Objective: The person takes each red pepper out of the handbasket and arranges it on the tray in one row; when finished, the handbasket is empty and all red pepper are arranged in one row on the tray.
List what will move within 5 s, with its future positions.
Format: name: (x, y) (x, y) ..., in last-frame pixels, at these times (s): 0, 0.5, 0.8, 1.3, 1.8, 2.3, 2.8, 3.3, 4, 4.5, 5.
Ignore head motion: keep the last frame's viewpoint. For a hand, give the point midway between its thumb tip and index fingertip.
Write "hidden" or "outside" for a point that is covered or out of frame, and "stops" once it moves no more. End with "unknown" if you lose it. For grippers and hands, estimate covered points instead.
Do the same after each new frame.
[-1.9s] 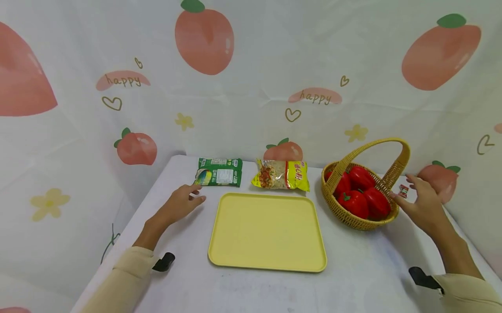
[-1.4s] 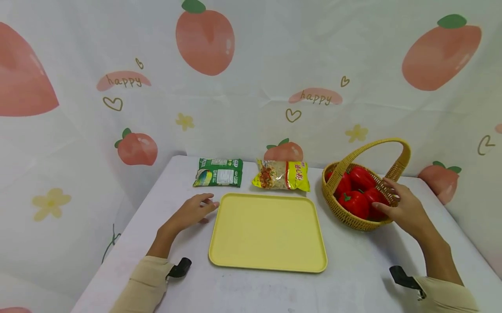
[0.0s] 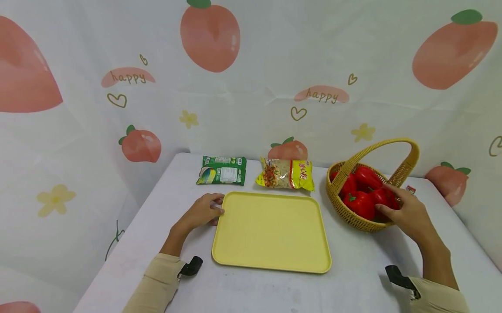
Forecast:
red bell pepper: (384, 200) (385, 192) (374, 188) (336, 193) (303, 199) (275, 201) (252, 202) (240, 202) (237, 202) stops
right hand: (380, 195) (389, 188) (381, 189) (342, 194) (307, 200) (277, 202) (254, 202) (243, 201) (238, 201) (240, 202) (260, 197)

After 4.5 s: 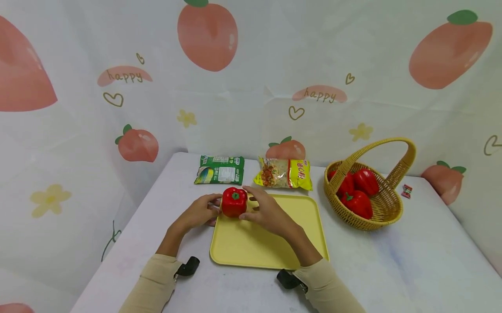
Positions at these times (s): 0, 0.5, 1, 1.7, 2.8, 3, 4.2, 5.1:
red bell pepper: (358, 204) (358, 204) (358, 204) (358, 204) (355, 202) (355, 202) (361, 184) (306, 189)
right hand: (238, 202) (258, 197) (294, 194) (351, 189) (353, 198) (353, 197) (371, 181) (311, 186)

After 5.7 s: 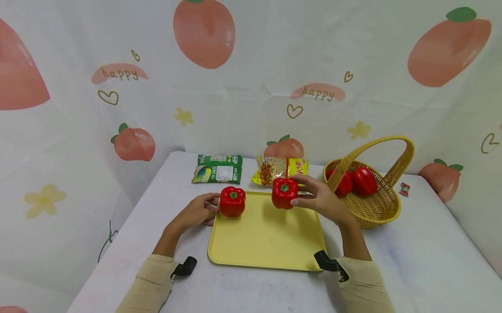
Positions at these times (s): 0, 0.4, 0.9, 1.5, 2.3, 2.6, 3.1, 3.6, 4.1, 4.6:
red bell pepper: (285, 193) (272, 199) (265, 202) (260, 202) stops
right hand: (289, 191) (275, 196) (266, 200) (261, 199) (261, 200) (263, 198) (265, 199) (271, 194) (298, 194) (342, 191)

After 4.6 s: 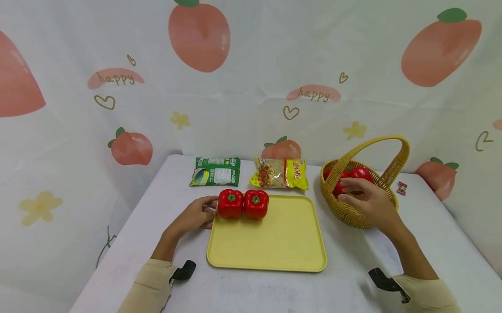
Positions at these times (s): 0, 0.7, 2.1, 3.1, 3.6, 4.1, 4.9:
red bell pepper: (362, 176) (360, 182) (361, 184) (364, 186) (365, 187) (365, 192) (313, 199)
right hand: (340, 191) (357, 174) (355, 177) (362, 179) (369, 184) (371, 191) (317, 199)

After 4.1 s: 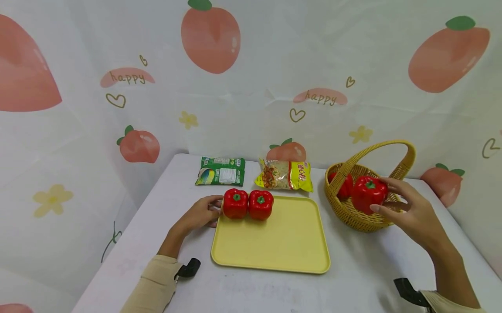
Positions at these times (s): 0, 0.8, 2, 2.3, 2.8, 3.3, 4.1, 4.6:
red bell pepper: (369, 195) (318, 201) (290, 207) stops
right hand: (375, 194) (322, 200) (292, 206) (289, 207) (288, 207) (288, 206) (306, 202) (350, 194)

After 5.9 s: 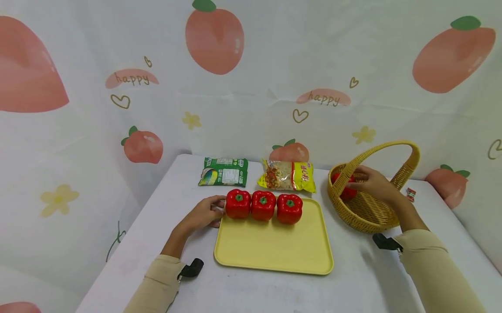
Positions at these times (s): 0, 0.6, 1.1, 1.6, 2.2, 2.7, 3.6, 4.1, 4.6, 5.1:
red bell pepper: (347, 187) (346, 188) (348, 191) (351, 192) (361, 194) (368, 193) (329, 202) (323, 206) (317, 209) (316, 209)
right hand: (345, 178) (344, 185) (348, 183) (350, 184) (363, 187) (372, 188) (330, 200) (323, 203) (317, 208) (316, 209)

